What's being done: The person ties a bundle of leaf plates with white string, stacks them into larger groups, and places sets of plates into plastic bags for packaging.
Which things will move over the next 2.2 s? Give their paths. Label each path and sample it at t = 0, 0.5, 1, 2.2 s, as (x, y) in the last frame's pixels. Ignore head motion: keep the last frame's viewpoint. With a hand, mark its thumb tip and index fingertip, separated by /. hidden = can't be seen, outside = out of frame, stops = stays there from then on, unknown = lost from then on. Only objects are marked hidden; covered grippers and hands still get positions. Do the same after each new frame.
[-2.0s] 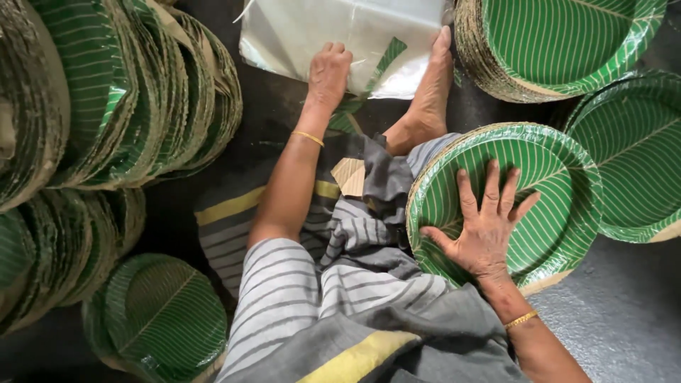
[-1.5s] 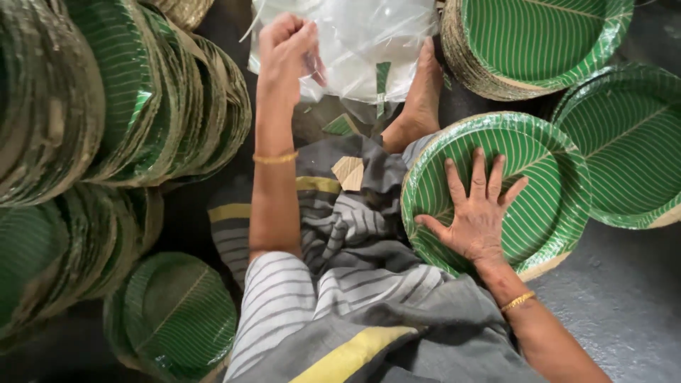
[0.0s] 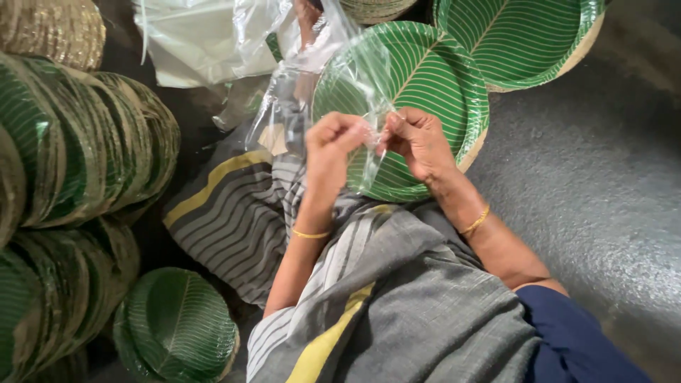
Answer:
clear plastic bag: (330, 90) (334, 127) (350, 128) (391, 12)
stack of green leaf plates: (400, 110) (400, 110) (400, 110) (403, 123)
left hand: (361, 129)/(362, 128) (323, 84)/(315, 84) (301, 163)/(311, 125) (323, 104)/(324, 91)
right hand: (395, 116)/(393, 126) (365, 119)/(382, 56) (408, 92)/(383, 77) (468, 82)/(465, 61)

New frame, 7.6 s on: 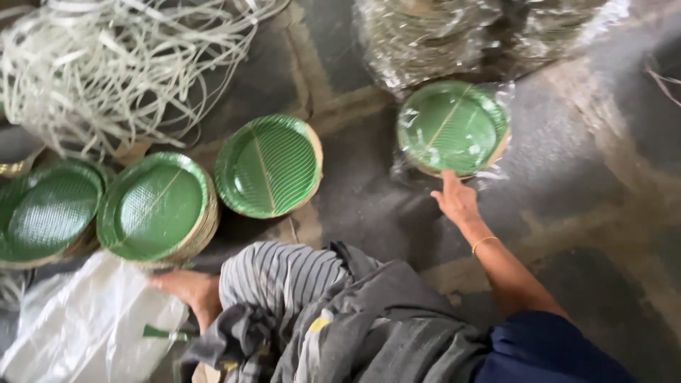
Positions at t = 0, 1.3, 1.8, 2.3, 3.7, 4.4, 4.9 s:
clear plastic bag: (453, 130) (358, 99) hidden hidden hidden hidden hidden
stack of green leaf plates: (453, 128) (357, 97) hidden hidden hidden hidden hidden
stack of green leaf plates: (268, 166) (268, 166) (263, 142) (255, 183) (259, 204) (205, 337) outside
right hand: (432, 192)/(444, 173) (384, 156)/(379, 153) (305, 111)/(318, 94) (300, 179)/(293, 157) (315, 183)/(294, 182) (228, 320)/(188, 306) outside/(147, 368)

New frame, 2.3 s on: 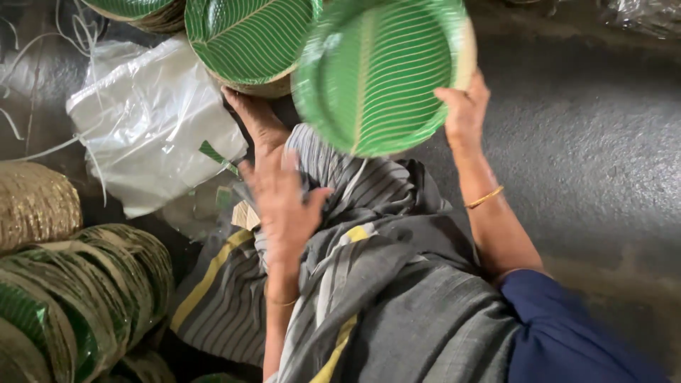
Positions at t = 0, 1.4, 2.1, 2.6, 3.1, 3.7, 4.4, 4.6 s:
stack of green leaf plates: (383, 69) (373, 94) (274, 189) (257, 222) (273, 205) (287, 170) stops
green leaf plate: hidden outside outside (220, 265) (229, 256) (263, 198) stops
left hand: (326, 185)/(294, 153) (245, 267)/(232, 261) (208, 365)/(195, 363) (323, 244)/(306, 238) (212, 279)/(202, 273) outside outside outside
right hand: (441, 90)/(448, 62) (443, 104)/(424, 91) (318, 186)/(285, 152) (289, 240)/(248, 186) (312, 215)/(288, 194) (332, 180)/(311, 159) stops

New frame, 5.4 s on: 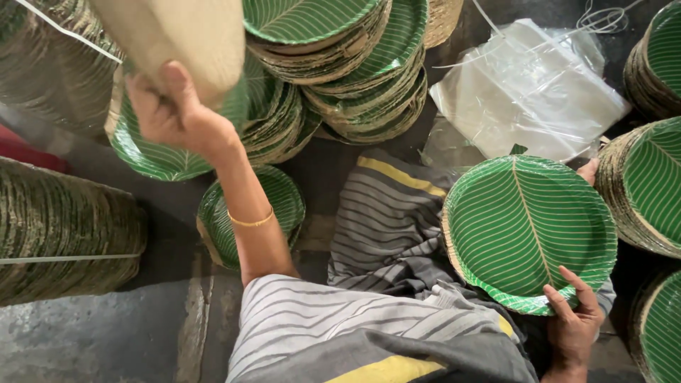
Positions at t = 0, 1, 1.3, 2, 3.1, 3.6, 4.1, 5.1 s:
stack of green leaf plates: (529, 234) (528, 228) (528, 232) (546, 240) (523, 269) (525, 274) (531, 279) (509, 250)
green leaf plate: (531, 232) (534, 225) (534, 229) (555, 236) (529, 264) (531, 269) (537, 274) (526, 252)
green leaf plate: (176, 37) outside outside outside outside outside outside hidden
left hand: (166, 65)/(184, 94) (212, 46)/(202, 46) outside (431, 12)/(422, 2) unknown
right hand: (545, 291)/(561, 272) (547, 285)/(565, 266) (545, 287)/(562, 268) (560, 290)/(577, 275) (545, 330)/(563, 315) (547, 336)/(565, 320) (550, 339)/(567, 323) (540, 308)/(543, 292)

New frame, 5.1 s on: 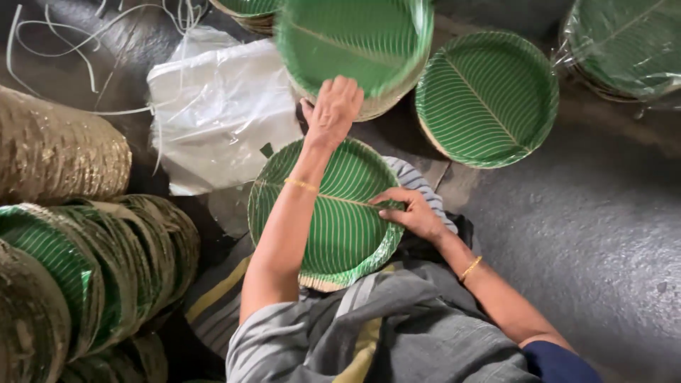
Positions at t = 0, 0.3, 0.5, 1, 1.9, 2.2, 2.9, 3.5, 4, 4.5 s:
stack of green leaf plates: (327, 213) (330, 216) (330, 214) (324, 220) (284, 191) (309, 190) (340, 171) (306, 201) (323, 181) (338, 170)
green leaf plate: (327, 209) (330, 211) (330, 210) (325, 216) hidden hidden (339, 170) (305, 200) (321, 180) (336, 169)
small bunch of green leaf plates: (353, 37) (362, 39) (359, 35) (386, 54) (323, 154) (322, 162) (202, 281) outside outside outside
left hand: (358, 104)/(352, 97) (354, 116)/(355, 99) (353, 113)/(353, 98) (373, 87)/(366, 78) (337, 255)/(336, 249) (354, 264)/(335, 232) (242, 315)/(222, 305) (219, 376)/(214, 377) (222, 355)/(208, 356) outside
right hand: (385, 216)/(374, 204) (386, 218)/(375, 206) (386, 219)/(374, 206) (380, 224)/(368, 211) (393, 169)/(384, 158) (389, 172)/(385, 153) (391, 172)/(381, 164) (360, 212)/(346, 188) (390, 185)/(375, 185) (405, 173)/(396, 167)

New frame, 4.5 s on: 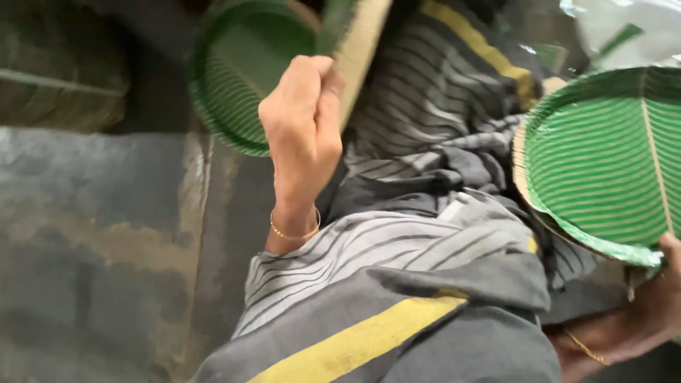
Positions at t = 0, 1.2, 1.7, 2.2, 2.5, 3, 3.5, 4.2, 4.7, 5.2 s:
stack of green leaf plates: (617, 165) (627, 176) (557, 123) (571, 158) (590, 170) (592, 172) (605, 182) (609, 178) (601, 156) (563, 119)
green leaf plate: (351, 43) (636, 179) (589, 139) (565, 153) (587, 162) (591, 166) (601, 178) (607, 174) (600, 151) hidden
left hand: (332, 80)/(331, 72) (616, 265)/(616, 260) outside outside outside outside outside outside outside (597, 275)/(620, 274)
right hand: (654, 253)/(663, 242) (622, 243)/(647, 235) (586, 185)/(574, 177) (580, 210)/(580, 187) (584, 220)/(592, 194) (580, 221)/(595, 193) (596, 233)/(600, 206) (592, 232)/(589, 212) (591, 214)/(582, 205) (616, 255)/(595, 216)

